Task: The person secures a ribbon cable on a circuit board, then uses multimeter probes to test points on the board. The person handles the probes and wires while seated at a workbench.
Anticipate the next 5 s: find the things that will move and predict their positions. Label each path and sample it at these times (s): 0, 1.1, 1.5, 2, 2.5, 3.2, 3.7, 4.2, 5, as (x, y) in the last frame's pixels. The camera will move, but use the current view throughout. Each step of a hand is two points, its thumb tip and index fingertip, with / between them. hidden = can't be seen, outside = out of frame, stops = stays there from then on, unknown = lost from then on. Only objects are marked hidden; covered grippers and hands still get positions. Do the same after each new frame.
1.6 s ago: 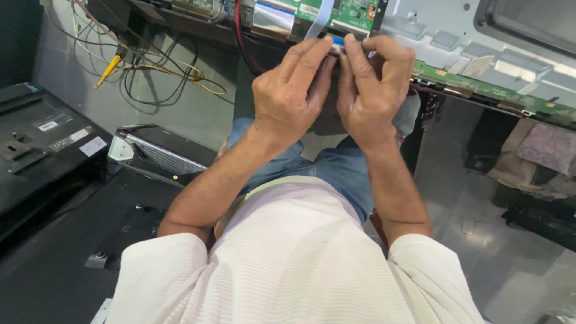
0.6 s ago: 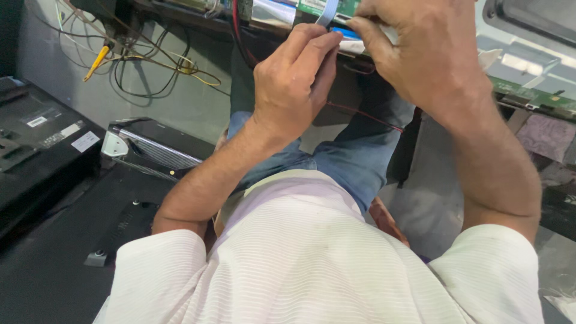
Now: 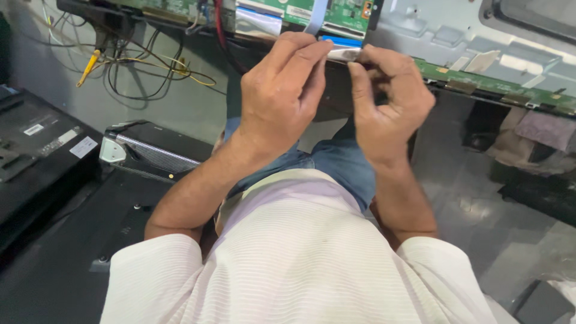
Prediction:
left hand: (323, 60)/(327, 40) (325, 63)/(325, 41) (326, 65)/(327, 40) (325, 66)/(328, 39) (325, 67)/(328, 37) (325, 66)/(329, 38) (329, 65)/(330, 36) (309, 86)/(332, 42) (313, 79)/(335, 40)
right hand: (352, 62)/(366, 53) (347, 56)/(355, 44) (348, 56)/(356, 45) (347, 57)/(355, 46) (349, 57)/(356, 46) (352, 63)/(358, 53) (356, 61)/(360, 52) (355, 59)/(354, 46) (357, 64)/(380, 42)

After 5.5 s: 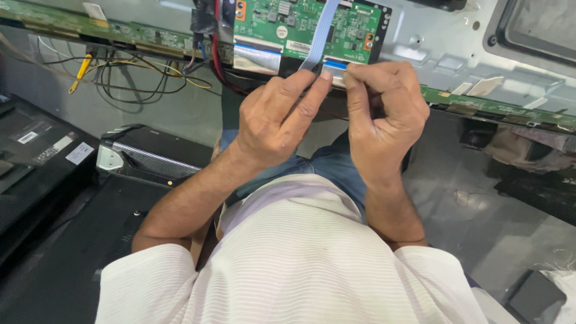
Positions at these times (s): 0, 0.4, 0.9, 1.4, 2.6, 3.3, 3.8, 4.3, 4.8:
left hand: (312, 99)/(327, 71) (317, 99)/(331, 66) (313, 86)/(338, 68) (312, 85)/(337, 66) (313, 91)/(332, 63) (326, 85)/(328, 69) (325, 83)/(328, 67) (281, 74)/(274, 55) (254, 60)/(239, 32)
right hand: (347, 75)/(353, 71) (352, 73)/(360, 75) (355, 74)/(376, 54) (352, 78)/(368, 57) (350, 77)/(346, 66) (368, 74)/(374, 67) (365, 73)/(372, 72) (365, 70)/(371, 70) (277, 70)/(278, 47)

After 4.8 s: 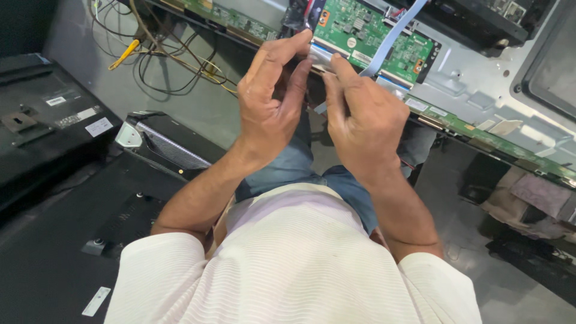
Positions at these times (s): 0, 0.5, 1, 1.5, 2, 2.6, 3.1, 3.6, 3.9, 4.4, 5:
long light-blue ribbon cable: (381, 54) (381, 54) (381, 54) (381, 54) (379, 60) (374, 65) stops
red multimeter probe with lead: (309, 11) (309, 11) (309, 11) (309, 11) (309, 11) (300, 81) (298, 122) (300, 98) (297, 96) (301, 99) (299, 120)
black multimeter probe with lead: hidden hidden hidden hidden (289, 76) (289, 76) (287, 96) (276, 66) (266, 51) (268, 55) (293, 114)
left hand: (307, 64)/(305, 36) (304, 66)/(300, 27) (302, 64)/(303, 26) (302, 67)/(304, 36) (261, 62)/(254, 52) (298, 92)/(292, 91) (292, 77)/(285, 73) (271, 72)/(277, 76) (259, 66)/(265, 64) (272, 62)/(260, 58) (292, 89)/(295, 83)
right hand: (325, 77)/(334, 56) (326, 77)/(325, 52) (321, 74)/(322, 52) (316, 76)/(320, 51) (327, 111)/(332, 104) (326, 127)/(328, 101) (312, 130)/(311, 126) (314, 113)/(313, 109) (313, 119)/(312, 116) (320, 121)/(322, 118) (309, 128)/(305, 124)

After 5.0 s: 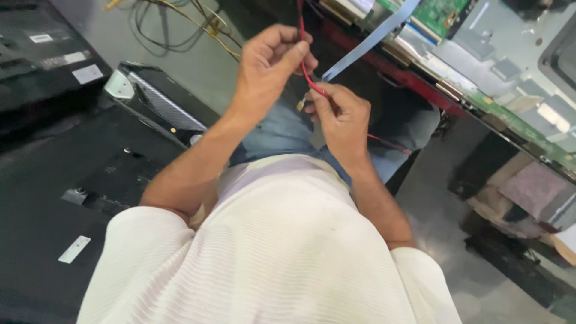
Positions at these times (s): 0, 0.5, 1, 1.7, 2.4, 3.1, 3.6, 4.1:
long light-blue ribbon cable: (384, 29) (384, 29) (384, 29) (384, 29) (477, 21) (469, 8) stops
red multimeter probe with lead: (308, 78) (313, 79) (314, 77) (315, 73) (356, 99) (336, 139) (278, 46) (226, 39)
black multimeter probe with lead: (302, 70) (307, 78) (308, 77) (311, 86) (347, 102) (262, 34) (259, 3) (231, 32)
left hand: (303, 45)/(307, 40) (302, 46)/(310, 40) (302, 44)/(310, 38) (307, 50)/(316, 45) (305, 21)/(315, 15) (333, 98)/(324, 48) (241, 52)/outside (95, 48)/(110, 27)
right hand: (316, 93)/(311, 88) (324, 107)/(320, 96) (328, 107)/(323, 96) (326, 101)/(333, 83) (402, 160)/(399, 154) (366, 130)/(359, 115) (290, 37)/(295, 24) (313, 48)/(324, 49)

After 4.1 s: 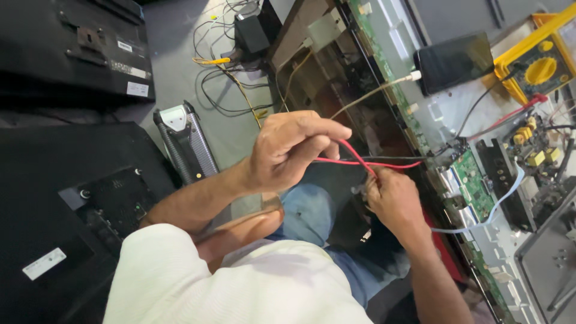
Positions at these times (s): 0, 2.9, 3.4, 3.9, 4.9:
red multimeter probe with lead: (356, 157) outside outside outside outside
black multimeter probe with lead: (373, 158) hidden hidden hidden (245, 35)
right hand: (368, 178)/(372, 181) outside outside outside outside

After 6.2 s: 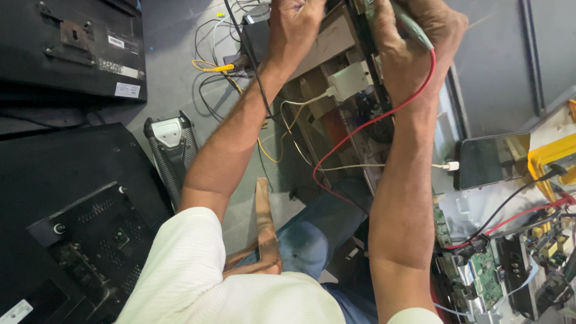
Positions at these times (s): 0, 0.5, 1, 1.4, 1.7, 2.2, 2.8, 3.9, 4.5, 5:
red multimeter probe with lead: (412, 27) (415, 29) (419, 30) (424, 32) (430, 35) (429, 35) stops
left hand: outside/(311, 13) outside/(312, 14) outside/(317, 17) outside/(316, 12) outside/(320, 17) outside/(315, 25) outside/(318, 27) outside/(322, 36) outside/(320, 31) outside/(324, 21)
right hand: (382, 1)/outside (384, 0)/outside (392, 0)/outside outside/(398, 3) outside/(400, 6) (394, 0)/(396, 6) (395, 3)/(397, 5) (402, 0)/(396, 0) outside/(396, 2) (400, 2)/(397, 1)

